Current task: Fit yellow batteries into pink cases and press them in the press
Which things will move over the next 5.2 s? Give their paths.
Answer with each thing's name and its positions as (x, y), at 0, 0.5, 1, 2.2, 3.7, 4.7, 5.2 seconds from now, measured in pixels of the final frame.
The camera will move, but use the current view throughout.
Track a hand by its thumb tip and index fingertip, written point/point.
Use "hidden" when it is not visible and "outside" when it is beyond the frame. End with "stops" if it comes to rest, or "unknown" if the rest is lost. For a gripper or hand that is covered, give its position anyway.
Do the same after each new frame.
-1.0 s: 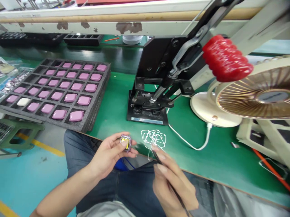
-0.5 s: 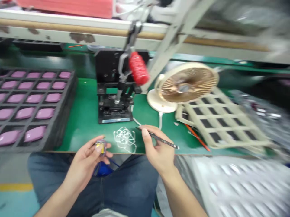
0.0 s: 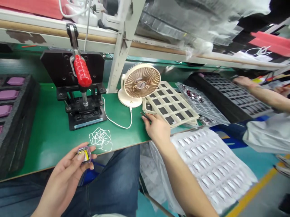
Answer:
pink case with yellow battery: (84, 155) (85, 157) (84, 160) (88, 151) (84, 149) (86, 157) (97, 163)
black tweezers: (148, 118) (148, 118) (146, 115) (145, 120) (104, 158) (110, 172) (217, 155)
left hand: (84, 152)/(86, 143) (80, 152)/(86, 144) (78, 156)/(82, 148) (82, 151)/(86, 143) (79, 154)/(77, 148) (82, 153)/(85, 143) unknown
right hand: (145, 118)/(145, 115) (142, 116)/(145, 117) (142, 115)/(141, 114) (136, 120)/(134, 117) (90, 155)/(89, 145) (102, 167)/(103, 150) (207, 151)/(211, 156)

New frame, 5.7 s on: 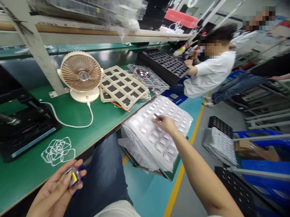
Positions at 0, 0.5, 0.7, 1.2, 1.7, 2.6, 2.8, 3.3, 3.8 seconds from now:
pink case with yellow battery: (73, 177) (53, 173) (34, 178) (26, 181) (24, 187) (23, 185) (23, 186) (17, 193) (25, 196)
black tweezers: (158, 118) (92, 149) (61, 167) (56, 164) (58, 182) (49, 201) (50, 192) (42, 200) (50, 167)
pink case cover: hidden (76, 147) (44, 165) (35, 171) (27, 184) (24, 184) (23, 185) (17, 191) (25, 195)
left hand: (70, 171)/(75, 159) (41, 175)/(49, 159) (20, 184)/(29, 167) (11, 186)/(23, 169) (21, 202)/(12, 183) (15, 196)/(12, 179) (9, 189)/(12, 177) outside (26, 197)/(10, 193)
right hand: (154, 119)/(158, 121) (76, 149)/(78, 146) (45, 164)/(41, 162) (40, 174)/(34, 170) (38, 187)/(29, 185) (47, 179)/(27, 185) (36, 185)/(31, 174) (28, 193)/(35, 190) (21, 183)/(44, 190)

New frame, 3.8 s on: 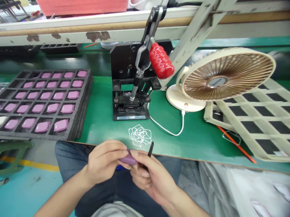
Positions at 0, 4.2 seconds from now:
black tweezers: (149, 154) outside
left hand: (122, 157)/(129, 152) (132, 112)/(134, 104)
right hand: (132, 149)/(134, 164) outside/(16, 26)

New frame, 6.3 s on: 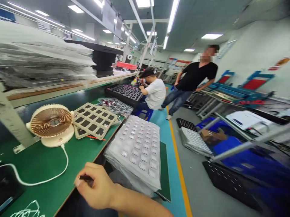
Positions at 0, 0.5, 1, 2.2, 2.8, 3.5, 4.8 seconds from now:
black tweezers: (85, 178) (90, 177) (41, 203) outside outside (39, 200) (108, 122)
right hand: (77, 183)/(78, 184) (76, 185)/(79, 189) (38, 201)/(28, 209) outside outside (26, 211)/(13, 213) (105, 124)/(106, 125)

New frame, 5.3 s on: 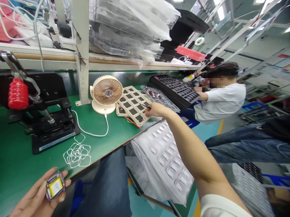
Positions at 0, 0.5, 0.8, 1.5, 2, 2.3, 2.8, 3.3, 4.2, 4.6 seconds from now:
pink case with yellow battery: hidden (59, 184) (63, 169) (51, 178) (57, 188) (76, 188) (101, 188) (95, 180) (65, 186) (65, 186)
black tweezers: (147, 107) (151, 101) (116, 142) (69, 178) (65, 195) (129, 173) (158, 149) (143, 161) (88, 189) (82, 208)
pink case cover: hidden hidden hidden hidden hidden (153, 149) (155, 152) (126, 155) (59, 185) (58, 186)
right hand: (143, 112)/(148, 113) (148, 106)/(149, 107) (108, 137)/(106, 135) (57, 183)/(55, 174) (56, 196)/(53, 178) (122, 161)/(120, 159) (153, 153)/(155, 150) (132, 154)/(131, 152) (74, 189)/(67, 186) (83, 184)/(66, 189)

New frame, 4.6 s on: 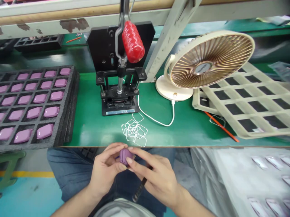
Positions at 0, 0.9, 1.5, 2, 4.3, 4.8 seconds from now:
pink case with yellow battery: (126, 157) (128, 160) (119, 155) (118, 114) hidden (116, 99)
black tweezers: (140, 187) (145, 161) (143, 172) (179, 30) outside hidden
red-handled press lever: (133, 42) (133, 42) (133, 42) (145, 28) hidden outside
pink case cover: (126, 157) (128, 159) (119, 155) (118, 114) hidden (116, 99)
left hand: (126, 165)/(121, 147) (128, 166)/(125, 147) (120, 155)/(125, 148) (120, 114)/(122, 112) unknown
right hand: (139, 164)/(127, 160) (129, 161)/(131, 173) (135, 154)/(129, 150) unknown

